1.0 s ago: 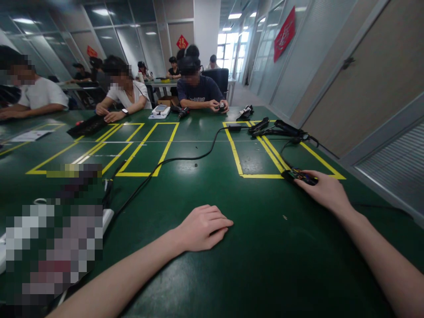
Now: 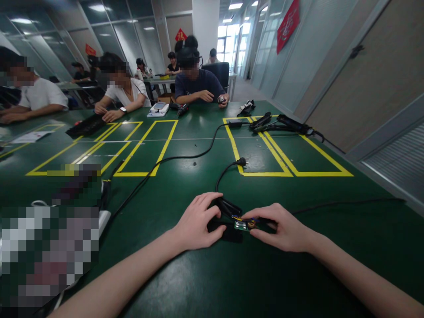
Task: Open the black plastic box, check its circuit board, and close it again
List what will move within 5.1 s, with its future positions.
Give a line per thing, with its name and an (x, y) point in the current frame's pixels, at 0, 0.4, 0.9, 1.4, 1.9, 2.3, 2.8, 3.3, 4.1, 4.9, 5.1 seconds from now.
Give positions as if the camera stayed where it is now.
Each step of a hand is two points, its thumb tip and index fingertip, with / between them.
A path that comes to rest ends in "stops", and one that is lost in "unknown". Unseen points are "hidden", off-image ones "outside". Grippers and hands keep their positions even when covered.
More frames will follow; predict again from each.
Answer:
green circuit board with power cord: (244, 224) (240, 220) (237, 220) (230, 213) (230, 212) (230, 211) (236, 223) (234, 223) (233, 219) stops
black plastic box lid: (230, 208) (229, 203) (225, 205) (231, 195) (226, 197) stops
black plastic box base: (230, 233) (229, 234) (233, 232) (233, 232) (233, 232) (233, 232) (233, 232) (233, 232) (237, 225) stops
left hand: (220, 227)/(219, 222) (224, 229)/(219, 219) (222, 215)/(215, 215) (218, 210)/(210, 213) (218, 216)/(220, 205) (216, 212)/(220, 203) (218, 222)/(220, 221) (228, 245)/(227, 214) (217, 219)/(219, 218) (218, 218)/(220, 219) (218, 218)/(218, 222)
right hand: (249, 228)/(240, 224) (244, 225)/(236, 217) (243, 222)/(233, 215) (235, 223)/(230, 205) (241, 219)/(227, 209) (244, 212)/(229, 202) (251, 217)/(250, 224) (251, 220)/(251, 228) (247, 214)/(249, 224) stops

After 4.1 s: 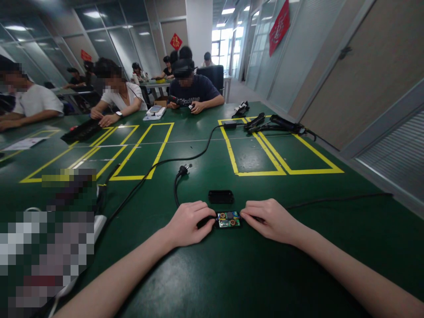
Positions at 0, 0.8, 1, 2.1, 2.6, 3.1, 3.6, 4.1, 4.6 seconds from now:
black plastic box lid: (221, 196) (221, 196) (221, 196) (229, 203) (229, 207) (230, 216) (230, 221) (229, 218) (229, 218)
black plastic box base: (229, 224) (228, 224) (228, 224) (227, 229) (227, 230) (228, 233) (230, 232) (228, 230) (228, 227)
left hand: (213, 219)/(215, 219) (213, 218)/(216, 220) (213, 219)/(214, 222) (215, 213)/(218, 210) (214, 213)/(215, 214) (212, 218)/(214, 215) (223, 236)/(221, 214) (222, 228)/(217, 216) (220, 225)/(218, 214)
right hand: (242, 213)/(245, 223) (242, 215)/(244, 224) (242, 215)/(244, 223) (241, 207)/(232, 197) (239, 210)/(235, 204) (246, 222)/(235, 216) (242, 235)/(231, 220) (241, 230)/(232, 219) (237, 224)/(230, 215)

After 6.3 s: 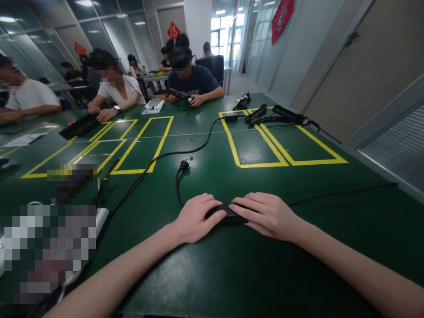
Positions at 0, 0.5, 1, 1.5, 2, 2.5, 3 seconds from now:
left hand: (228, 214)/(224, 211) (233, 225)/(222, 211) (230, 222)/(224, 208) (231, 223)/(227, 209) (231, 222)/(226, 208) (222, 212)/(228, 198) (227, 218)/(230, 199)
right hand: (242, 219)/(231, 210) (245, 216)/(233, 209) (237, 221)/(234, 209) (237, 220)/(234, 209) (236, 220)/(233, 210) (238, 210)/(232, 204) (239, 210)/(232, 205)

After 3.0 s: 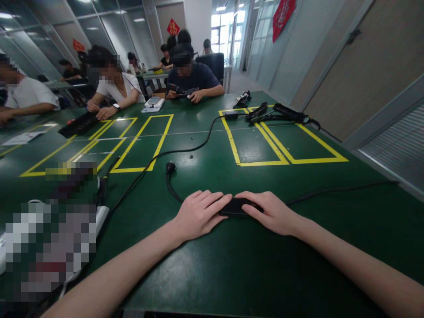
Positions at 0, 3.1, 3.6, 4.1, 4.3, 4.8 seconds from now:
black plastic box lid: (236, 206) hidden hidden hidden (315, 155) (311, 159)
black plastic box base: (235, 214) hidden hidden hidden (299, 159) (292, 161)
left hand: (227, 216)/(230, 197) (223, 214)/(230, 205) stops

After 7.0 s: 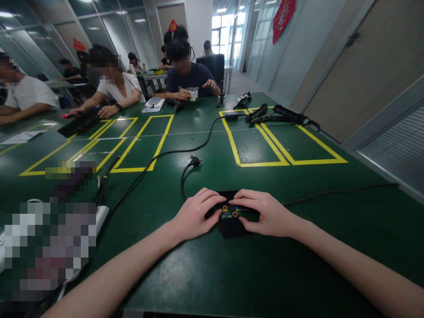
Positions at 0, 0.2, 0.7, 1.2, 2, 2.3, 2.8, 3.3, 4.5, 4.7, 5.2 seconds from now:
green circuit board with power cord: (231, 211) (231, 210) (229, 208) (229, 207) (230, 208) (230, 210) (233, 225) (230, 218) (230, 209) stops
black plastic box base: (233, 229) (233, 229) (233, 229) (233, 229) (233, 229) (233, 229) (233, 229) (231, 223) (231, 215) stops
left hand: (220, 210)/(228, 202) (220, 210)/(224, 205) (220, 213)/(224, 204) (220, 214)/(224, 200) (222, 213)/(226, 201) (216, 210)/(223, 204) (215, 221)/(220, 224) (215, 218)/(218, 219) (220, 214)/(218, 214) (222, 217)/(216, 213) (224, 225)/(222, 185)
right hand: (241, 217)/(227, 208) (241, 216)/(227, 207) (237, 212)/(225, 202) (239, 207)/(226, 194) (237, 213)/(230, 203) (244, 212)/(238, 207) (248, 221)/(244, 224) (245, 217)/(243, 220) (246, 208)/(248, 213) (246, 209)/(249, 214) (240, 197)/(232, 188)

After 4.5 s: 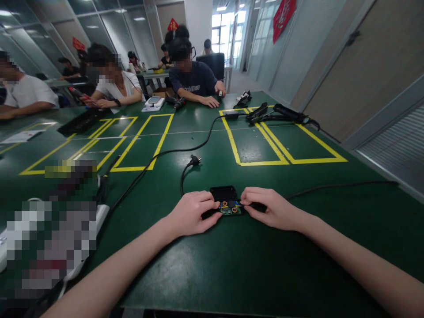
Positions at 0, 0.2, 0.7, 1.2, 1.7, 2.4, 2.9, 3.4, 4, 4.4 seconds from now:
black plastic box lid: (223, 193) (223, 193) (223, 193) (230, 194) (230, 194) (232, 197) (232, 206) (233, 203) (231, 205) (231, 207)
left hand: (220, 213)/(218, 212) (222, 215)/(216, 212) (224, 223)/(222, 184) (222, 221)/(225, 183) (221, 221)/(224, 182) (222, 218)/(226, 193) (223, 217)/(226, 210) (223, 209)/(225, 204) (224, 213)/(228, 202) (225, 213)/(227, 203)
right hand: (245, 206)/(247, 212) (246, 207)/(249, 213) (239, 196)/(232, 187) (239, 198)/(236, 186) (238, 198)/(234, 188) (239, 194)/(236, 194) (237, 203)/(250, 213) (241, 209)/(241, 199) (238, 211)/(231, 205) (238, 211)/(235, 205)

